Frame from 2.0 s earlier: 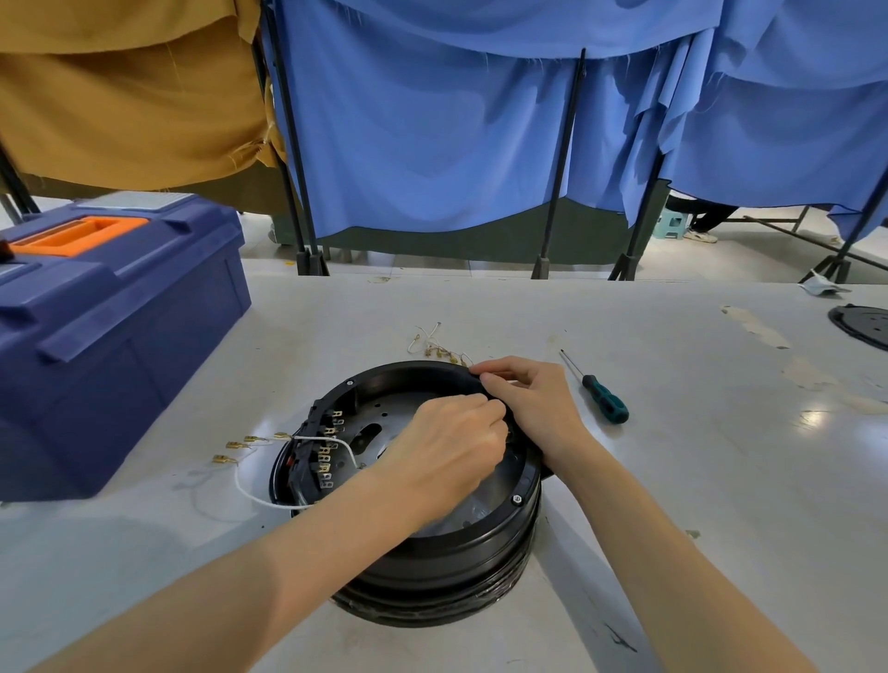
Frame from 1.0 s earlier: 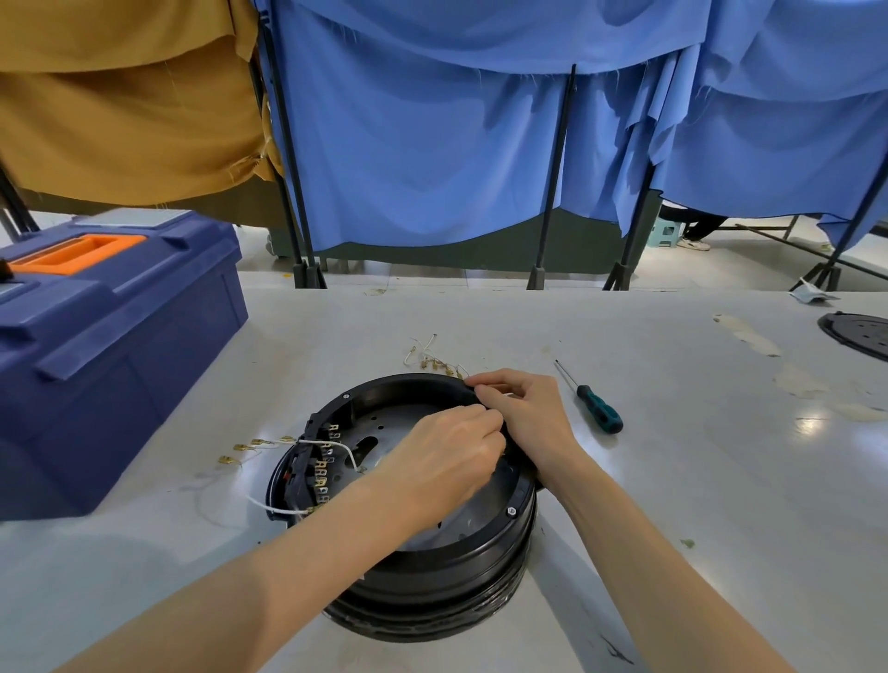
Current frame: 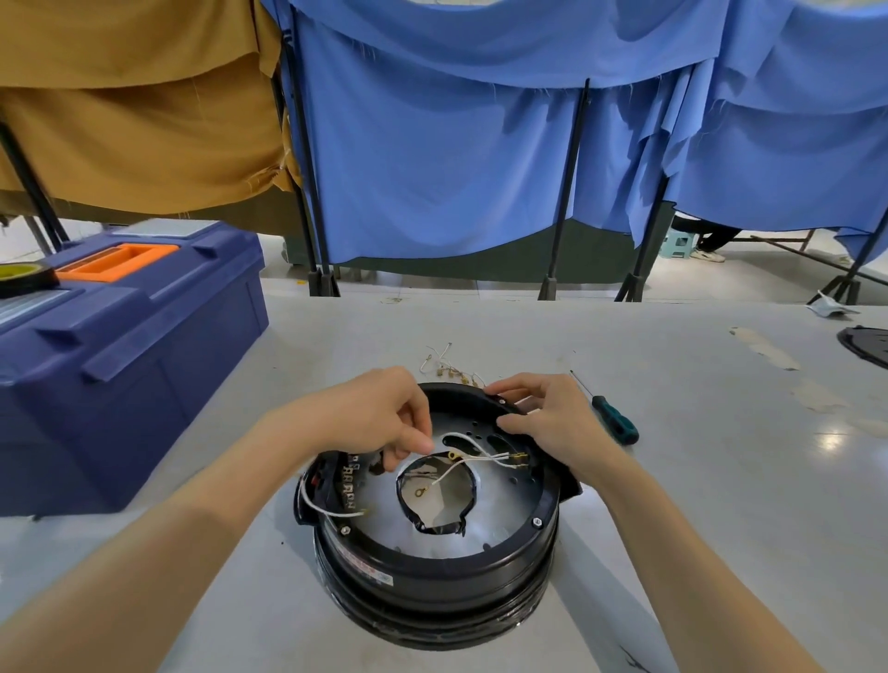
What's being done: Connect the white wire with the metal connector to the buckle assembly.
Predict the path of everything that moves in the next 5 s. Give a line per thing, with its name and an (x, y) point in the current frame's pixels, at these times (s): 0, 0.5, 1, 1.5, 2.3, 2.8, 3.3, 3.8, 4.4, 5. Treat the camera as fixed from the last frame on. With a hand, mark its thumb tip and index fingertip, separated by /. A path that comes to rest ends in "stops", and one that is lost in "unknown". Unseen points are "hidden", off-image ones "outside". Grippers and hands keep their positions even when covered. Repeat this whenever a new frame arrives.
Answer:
round black cooker base: (434, 509) (498, 528) stops
white wire with brass connectors: (430, 452) (495, 425) (493, 416) (470, 433) (470, 428) (467, 423) (474, 421) (461, 443) (449, 472) (447, 478)
left hand: (432, 446)/(423, 447) (531, 442)/(518, 430) (490, 405)/(491, 428) (481, 421)/(479, 426) (456, 437)/(465, 432) (452, 464)/(476, 427) (449, 465)/(461, 433) (444, 444)/(454, 451) (447, 457)/(450, 457) (433, 406)/(429, 412)
right hand: (499, 421)/(485, 392) (503, 365)/(507, 397) (524, 416)/(533, 435) (473, 411)/(496, 409) (489, 501)/(496, 505) (492, 492)/(496, 498) (485, 354)/(491, 372) (474, 436)/(484, 450) (443, 463)/(465, 469) (452, 467)/(452, 470)

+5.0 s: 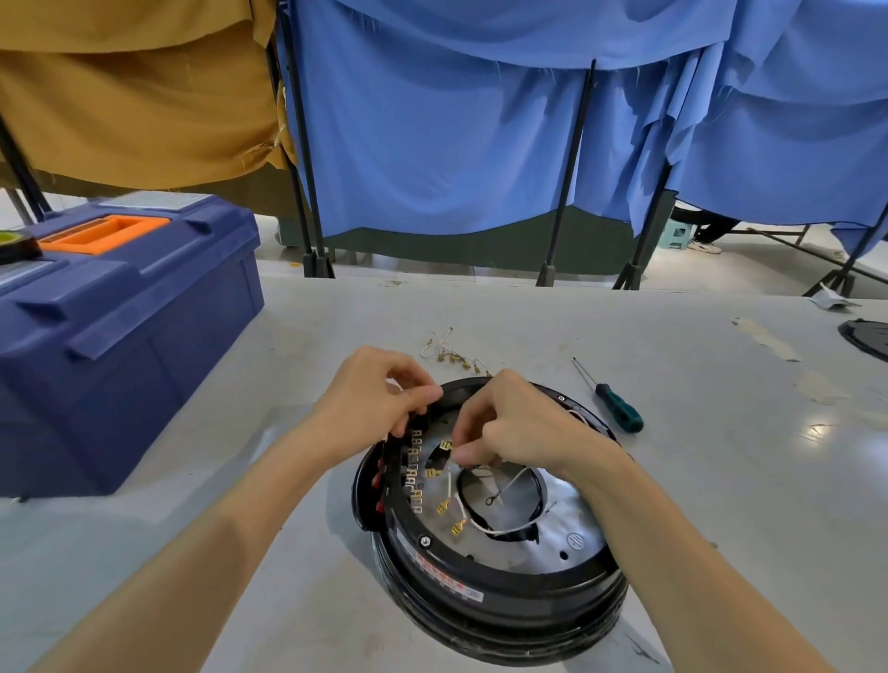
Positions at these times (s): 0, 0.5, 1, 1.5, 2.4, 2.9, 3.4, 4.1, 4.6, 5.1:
white wire with brass connectors: (452, 465) (453, 472) (462, 455) (457, 431) (457, 421) (482, 416) (458, 389) (453, 417) (455, 434) (465, 427)
left hand: (438, 390)/(435, 397) (429, 398)/(396, 424) (426, 404)/(403, 423) (420, 405)/(405, 422) (420, 404)/(404, 426) (483, 411)/(469, 386) (436, 369)/(449, 361) (437, 392)/(450, 385) (463, 392)/(463, 383) (463, 350)/(460, 388)
right hand: (458, 453)/(458, 456) (444, 456)/(456, 466) (456, 437)/(458, 445) (459, 412)/(459, 415) (463, 400)/(463, 406) (483, 365)/(483, 378) (537, 356)/(529, 400) (488, 466)/(510, 449) (454, 405)/(448, 394) (446, 408)/(456, 431)

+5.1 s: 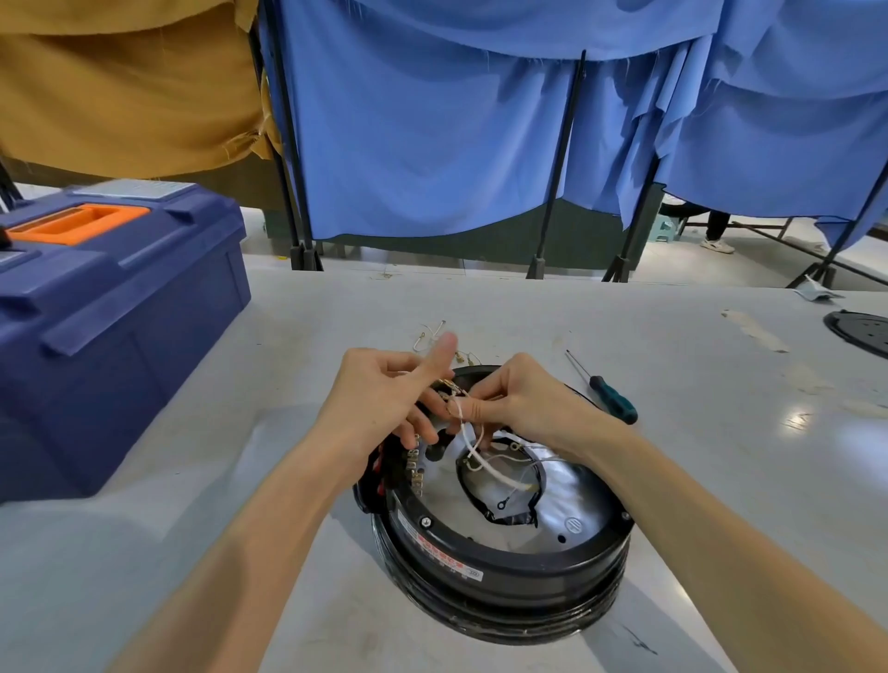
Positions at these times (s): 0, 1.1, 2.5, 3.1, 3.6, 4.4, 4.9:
white wire with brass connectors: (462, 422) (444, 457) (437, 458) (435, 458) (433, 460) (436, 468) (432, 467)
left hand: (460, 344)/(457, 382) (409, 392)/(400, 402) (399, 411)/(401, 426) (399, 411)/(406, 428) (399, 411)/(407, 429) (412, 420)/(398, 447) (404, 421)/(392, 456)
right hand: (442, 403)/(452, 426) (444, 435)/(453, 444) (440, 430)/(444, 440) (443, 428)/(438, 441) (441, 432)/(436, 442) (423, 456)/(415, 449) (420, 459)/(423, 452)

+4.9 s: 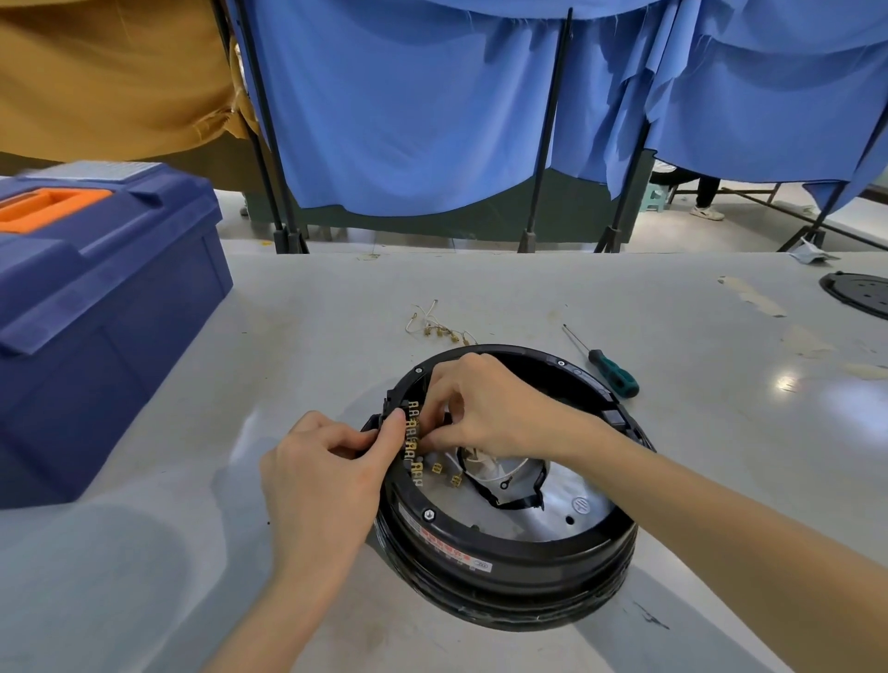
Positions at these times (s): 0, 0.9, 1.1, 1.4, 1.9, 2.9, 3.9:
right hand: (419, 445)/(421, 437) (425, 439)/(429, 436) (426, 438)/(429, 435) (426, 438)/(428, 438) (427, 438)/(429, 442) (443, 444)/(422, 445) (424, 443)/(425, 448)

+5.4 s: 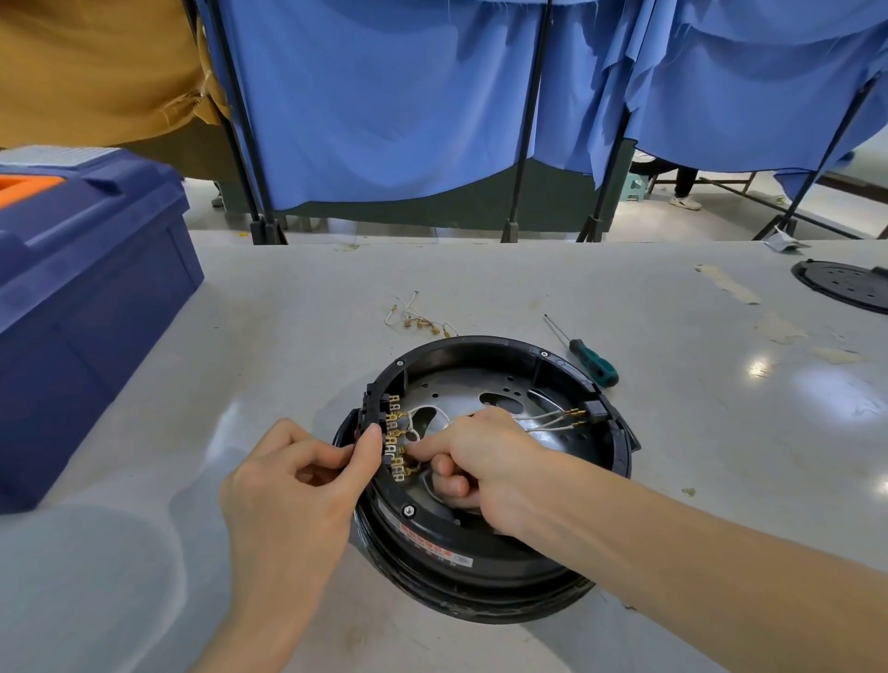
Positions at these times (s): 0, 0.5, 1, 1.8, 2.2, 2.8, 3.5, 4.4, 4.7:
left hand: (379, 429)/(368, 467) (375, 428)/(365, 470) (375, 431)/(367, 472) (366, 428)/(365, 469) (367, 429)/(364, 473) (383, 436)/(359, 488) stops
right hand: (410, 458)/(437, 453) (404, 463)/(434, 458) (410, 468)/(435, 460) (404, 458)/(429, 444) (400, 461)/(423, 448) (405, 467)/(428, 461) (411, 464)/(436, 467) (414, 471)/(416, 471) (419, 472)/(422, 471)

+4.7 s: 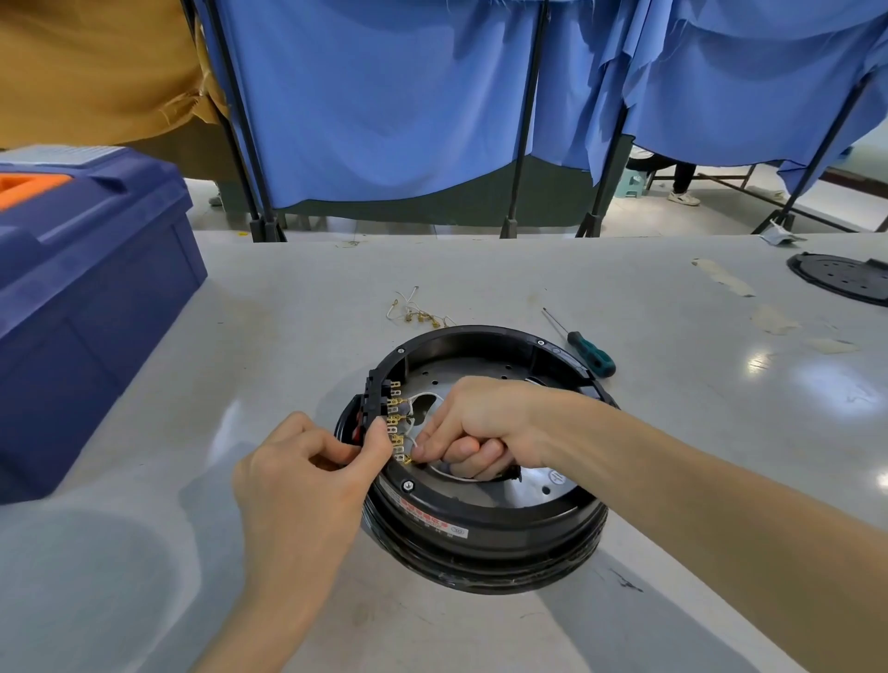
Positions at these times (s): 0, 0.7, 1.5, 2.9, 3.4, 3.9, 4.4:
right hand: (422, 458)/(424, 456) (428, 452)/(428, 451) (422, 449)/(423, 452) (413, 466)/(443, 457) (407, 457)/(425, 461) (415, 462)/(410, 448) (413, 462)/(435, 458)

